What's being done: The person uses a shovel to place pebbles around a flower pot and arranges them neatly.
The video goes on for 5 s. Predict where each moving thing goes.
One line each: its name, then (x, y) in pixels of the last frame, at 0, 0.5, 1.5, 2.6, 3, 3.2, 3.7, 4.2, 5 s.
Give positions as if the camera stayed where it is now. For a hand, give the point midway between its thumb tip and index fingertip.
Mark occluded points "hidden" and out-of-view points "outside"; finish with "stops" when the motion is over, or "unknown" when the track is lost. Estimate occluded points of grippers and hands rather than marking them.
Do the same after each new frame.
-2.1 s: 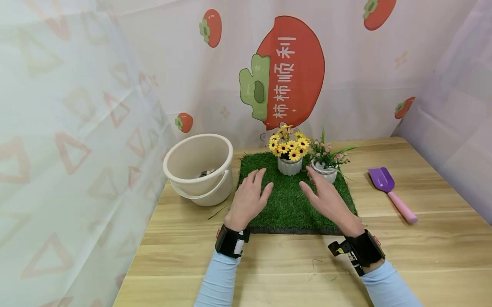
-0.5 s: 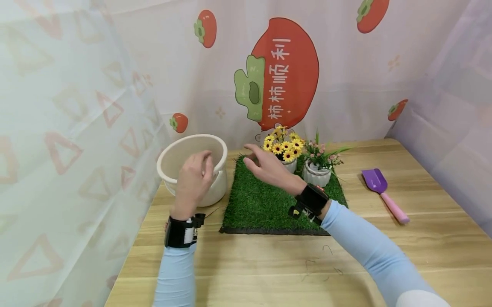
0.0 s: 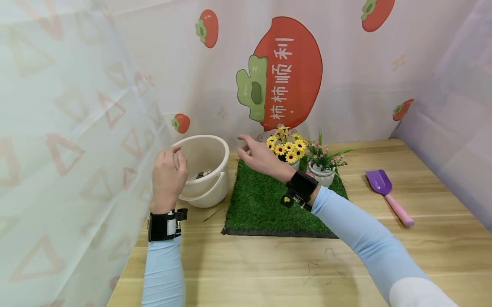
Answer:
cream plastic bucket: (198, 171) (198, 171) (197, 171) (210, 176) (220, 181) (225, 184) (240, 194) (242, 198) (241, 199)
left hand: (175, 150) (157, 152) (157, 165) (162, 163) (175, 171) (182, 177) (202, 197) (204, 201) (196, 165)
right hand: (232, 144) (227, 141) (221, 152) (237, 150) (247, 154) (253, 157) (269, 166) (274, 174) (321, 199)

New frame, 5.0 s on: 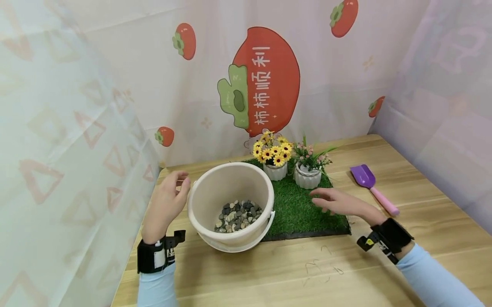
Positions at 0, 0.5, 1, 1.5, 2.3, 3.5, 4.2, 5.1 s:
purple shovel with pink handle: (373, 189) (373, 189) (373, 189) (372, 189) (375, 175) (349, 142) (278, 145) (243, 183)
left hand: (183, 177) (190, 174) (191, 174) (193, 175) (197, 178) stops
right hand: (310, 198) (349, 188) (371, 187) (376, 198) (384, 175) (363, 107) (281, 110) (240, 161)

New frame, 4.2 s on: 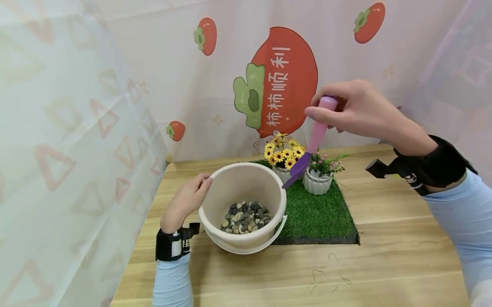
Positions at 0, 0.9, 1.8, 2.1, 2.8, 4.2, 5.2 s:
purple shovel with pink handle: (311, 152) (268, 187) (270, 201) (271, 204) (272, 209) (250, 210) (245, 201)
scoopful of pebbles: hidden hidden hidden hidden hidden (234, 216) (225, 210)
right hand: (308, 115) (259, 163) (259, 187) (264, 193) (264, 198) (252, 210) (247, 200)

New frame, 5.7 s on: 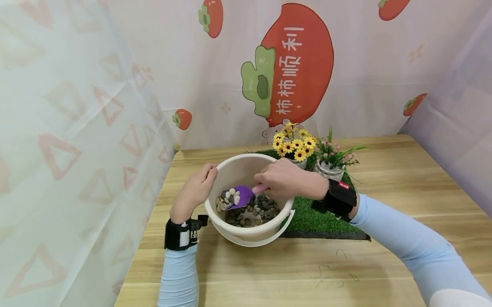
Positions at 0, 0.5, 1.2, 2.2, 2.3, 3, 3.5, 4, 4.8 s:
purple shovel with pink handle: (253, 192) (257, 185) (280, 169) (327, 172) (331, 172) (351, 190) (362, 197) (369, 197) (372, 192)
scoopful of pebbles: (228, 199) (230, 189) (252, 169) (298, 166) (302, 167) (327, 180) (338, 185) (347, 187) (350, 184)
right hand: (259, 189) (268, 185) (293, 173) (343, 181) (347, 182) (359, 199) (371, 204) (377, 204) (376, 195)

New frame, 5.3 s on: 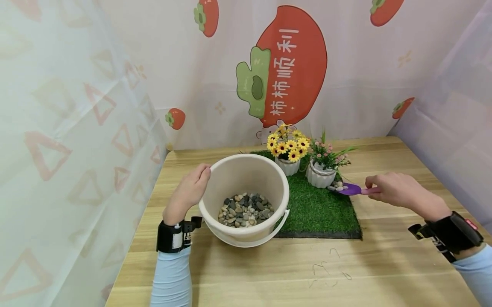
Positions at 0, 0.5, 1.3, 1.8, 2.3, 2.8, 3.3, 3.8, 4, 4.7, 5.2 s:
purple shovel with pink handle: (361, 191) (355, 193) (341, 190) (336, 185) (336, 180) (337, 181) (336, 174) (336, 171) (336, 167) (330, 158) (315, 155)
scoopful of pebbles: (338, 186) (331, 189) (323, 190) (317, 191) stops
right hand: (364, 195) (357, 196) (346, 192) (341, 184) (337, 176) (341, 180) (342, 177) (346, 173) (346, 171) (344, 163) (328, 160)

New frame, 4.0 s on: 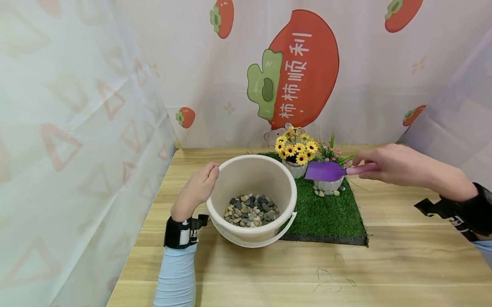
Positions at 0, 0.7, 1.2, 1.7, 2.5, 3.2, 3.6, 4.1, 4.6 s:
purple shovel with pink handle: (345, 171) (339, 163) (325, 159) (309, 161) (290, 169) (278, 181) (277, 183) (276, 188) (270, 191)
right hand: (355, 176) (353, 167) (338, 164) (321, 164) (303, 167) (285, 181) (283, 182) (281, 186) (274, 190)

